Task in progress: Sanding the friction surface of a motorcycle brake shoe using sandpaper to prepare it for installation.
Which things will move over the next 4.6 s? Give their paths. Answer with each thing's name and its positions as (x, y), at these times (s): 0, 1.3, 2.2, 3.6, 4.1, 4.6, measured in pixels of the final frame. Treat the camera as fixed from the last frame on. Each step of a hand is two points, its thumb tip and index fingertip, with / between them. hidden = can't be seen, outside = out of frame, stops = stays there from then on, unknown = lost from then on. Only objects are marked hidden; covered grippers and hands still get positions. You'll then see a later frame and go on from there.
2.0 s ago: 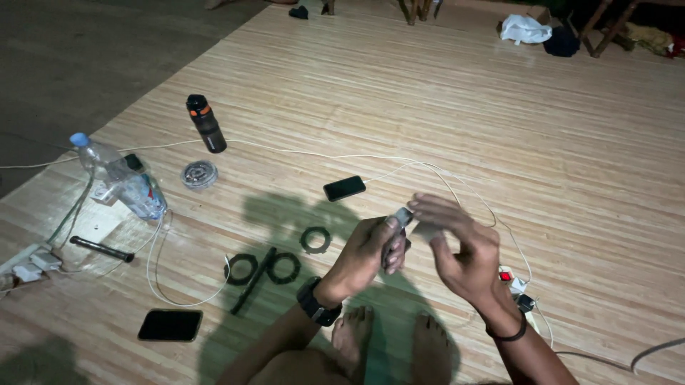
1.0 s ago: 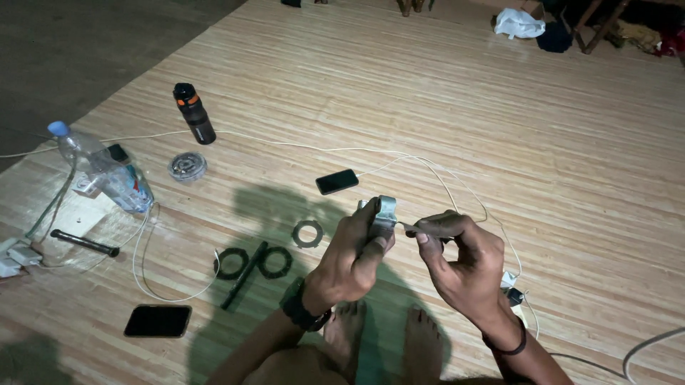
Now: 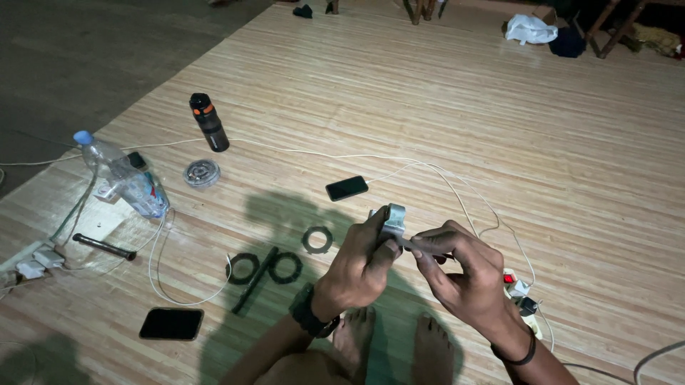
curved metal brake shoe: (392, 225) (404, 232) (409, 236) (402, 247) (409, 253) (409, 250)
small dark sandpaper piece: (413, 246) (409, 251) (412, 257) (410, 277) (438, 268) (444, 274)
left hand: (396, 247)/(401, 238) (401, 252)/(418, 251) (405, 246)/(396, 250) (394, 275)/(404, 243) (409, 279)/(416, 267) (408, 273)/(417, 257)
right hand: (413, 256)/(420, 250) (409, 262)/(411, 254) (411, 262)/(410, 252) (423, 284)/(423, 281) (426, 276)/(433, 273) (430, 272)/(444, 276)

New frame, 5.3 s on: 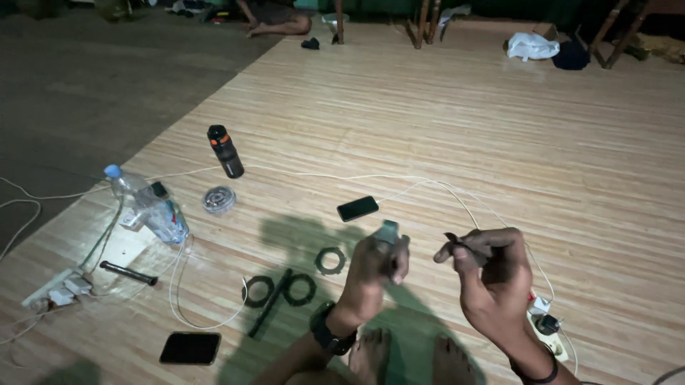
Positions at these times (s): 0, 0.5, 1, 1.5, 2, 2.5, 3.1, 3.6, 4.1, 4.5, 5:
curved metal brake shoe: (386, 242) (422, 272) (459, 259) (433, 263) (373, 240) (369, 228) (363, 226) (372, 224) (363, 220) (381, 234) (362, 228)
small dark sandpaper piece: (456, 243) (466, 222) (458, 221) (456, 226) (393, 255) (378, 246) (379, 240) (377, 233) (376, 239) (393, 242) hidden
left hand: (388, 244)/(395, 269) (382, 231)/(398, 216) (460, 308)/(437, 324) (418, 237)/(444, 249) (347, 223)/(384, 236) (354, 222)/(376, 231) (362, 235)/(365, 217) (345, 233)/(370, 230) (379, 259)/(373, 240) (396, 265)/(388, 256) (383, 251)/(370, 228)
right hand: (457, 253)/(473, 243) (462, 229)/(467, 222) (460, 230)/(458, 226) (454, 241)/(461, 233) (399, 289)/(397, 260) (392, 300)/(381, 263) (372, 320)/(377, 249) (361, 321)/(375, 242) (373, 325)/(382, 250) (387, 332)/(392, 248) (378, 327)/(390, 257)

